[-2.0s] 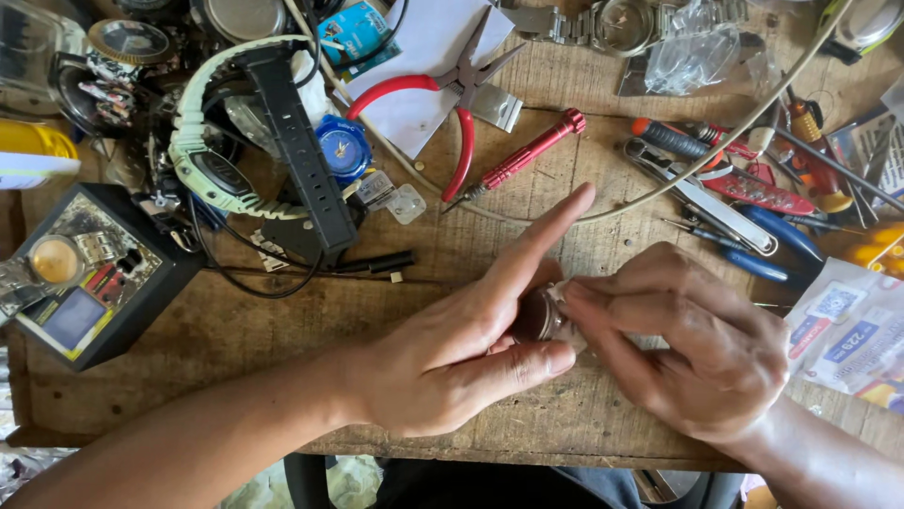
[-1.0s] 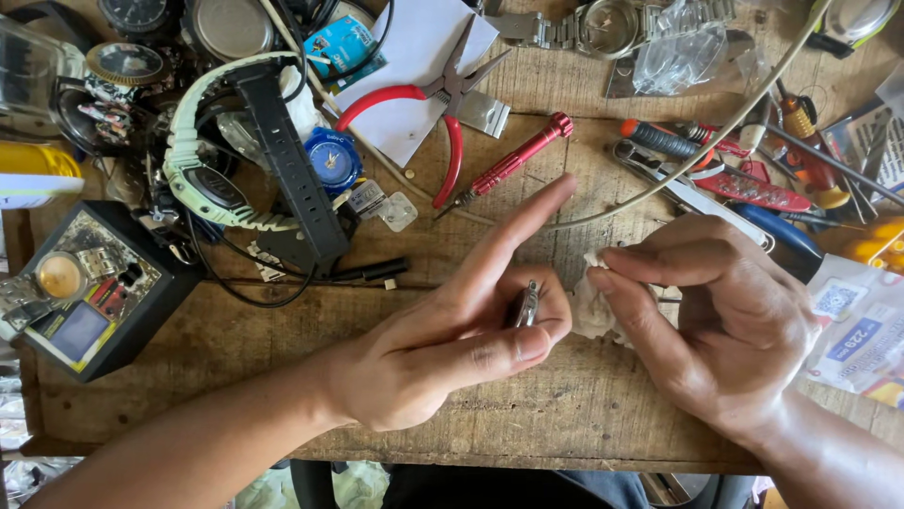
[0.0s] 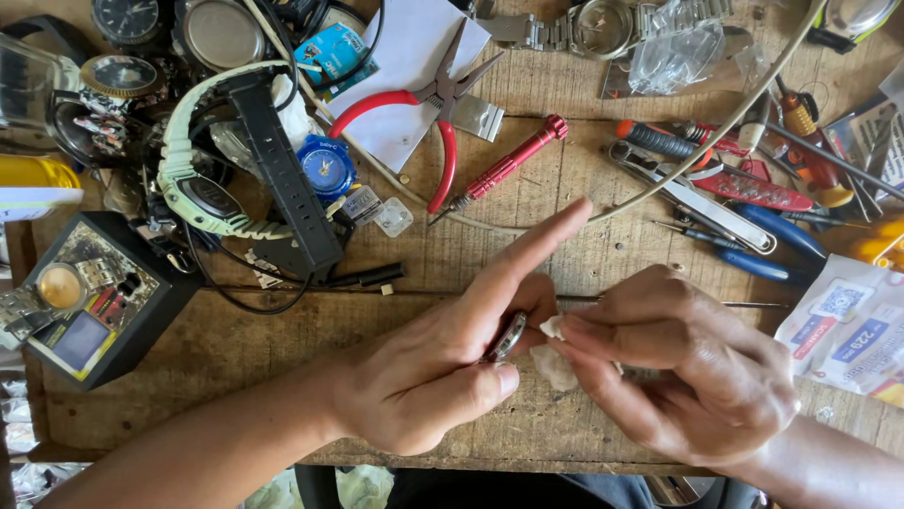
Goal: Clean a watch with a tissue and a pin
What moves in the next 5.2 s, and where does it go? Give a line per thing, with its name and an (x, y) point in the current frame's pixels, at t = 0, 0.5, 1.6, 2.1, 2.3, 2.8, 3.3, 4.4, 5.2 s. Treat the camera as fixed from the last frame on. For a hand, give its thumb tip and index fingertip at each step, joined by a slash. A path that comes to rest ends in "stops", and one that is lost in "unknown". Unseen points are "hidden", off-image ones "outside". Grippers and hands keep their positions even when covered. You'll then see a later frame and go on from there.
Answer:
silver strapless watch with white dial: (508, 338) (508, 333) (497, 276) (522, 297) (526, 297) (530, 300) (513, 259) (534, 291) (534, 312)
crumpled white tissue: (554, 359) (542, 347) (587, 323) (558, 334) (556, 335) (556, 323) (558, 329) (594, 329) (578, 355)
left hand: (520, 366)/(581, 206) (520, 367)/(573, 219) (526, 284)/(511, 141) (539, 313)/(540, 166) (543, 312)/(551, 177) (547, 315)/(562, 188) (503, 251)/(522, 125) (526, 302)/(551, 290) (529, 315)/(549, 309)
right hand: (580, 353)/(583, 326) (544, 351)/(564, 342) (610, 306)/(631, 292) (579, 328)/(597, 298) (578, 337)/(589, 302) (571, 331)/(593, 323) (576, 314)/(586, 295) (600, 310)/(600, 287) (594, 346)/(603, 320)

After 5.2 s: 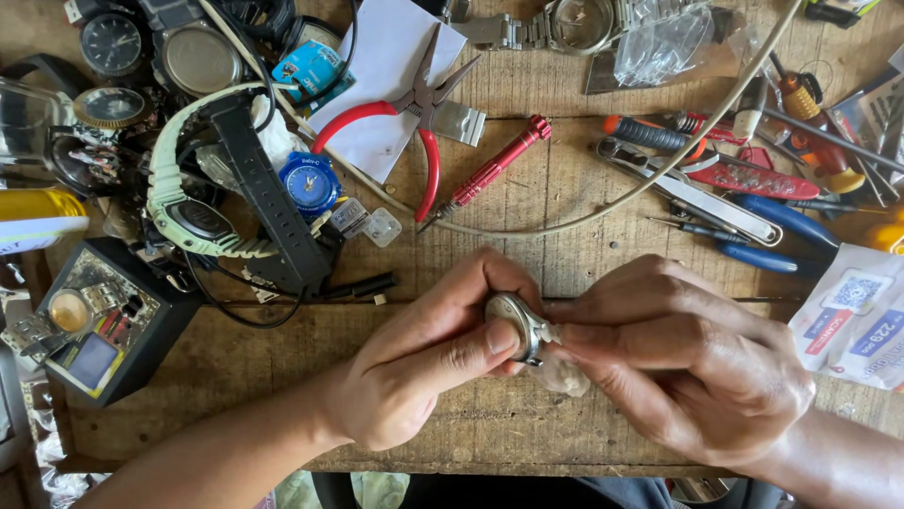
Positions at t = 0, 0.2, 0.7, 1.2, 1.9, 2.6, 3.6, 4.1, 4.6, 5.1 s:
silver strapless watch with white dial: (514, 328) (510, 323) (506, 336) (509, 334) (511, 346) stops
crumpled white tissue: (561, 370) (549, 378) (554, 380) (551, 382) (556, 389) (552, 392) (553, 392) (549, 402) stops
left hand: (506, 333)/(531, 323) (501, 325)/(528, 320) (496, 339)/(521, 338) (499, 338)/(527, 337) (500, 349)/(530, 345) (498, 349)/(524, 350) stops
right hand: (578, 360)/(585, 334) (556, 378)/(563, 353) (565, 366)/(573, 342) (569, 377)/(573, 358) (569, 371)/(579, 358) (562, 382)/(571, 369) (572, 377)/(574, 363) (565, 404)/(565, 386) (566, 379)/(580, 370) (571, 394)/(564, 375)

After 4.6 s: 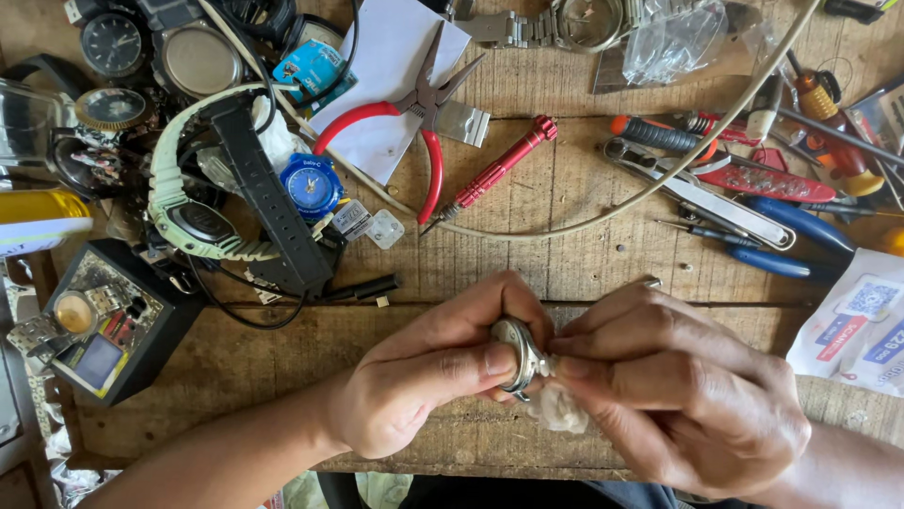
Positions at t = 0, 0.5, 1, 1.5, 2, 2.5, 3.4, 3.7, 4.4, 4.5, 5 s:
silver strapless watch with white dial: (514, 355) (516, 355) (516, 353) (515, 345) (518, 347) (520, 332) (523, 331) (522, 334) (514, 317) (521, 318) (522, 305)
crumpled white tissue: (558, 406) (557, 410) (552, 407) (551, 400) (549, 406) (557, 383) (566, 366) (564, 369) (584, 313) (592, 301) (626, 255)
left hand: (503, 355)/(527, 359) (507, 357)/(528, 362) (507, 356)/(532, 358) (507, 346)/(530, 348) (511, 346)/(534, 347) (510, 331)/(528, 335) (512, 326)/(522, 327) (514, 332)/(521, 331) (509, 327)/(518, 322) (526, 340)/(526, 323) (530, 338)/(515, 310)
right hand: (571, 388)/(585, 380) (575, 403)/(569, 385) (571, 408)/(564, 389) (565, 391)/(571, 378) (561, 400)/(564, 391) (570, 353)/(589, 338) (561, 339)/(591, 319) (566, 335)/(608, 348) (600, 284)/(638, 273) (612, 262)/(645, 247) (639, 256)/(635, 195)

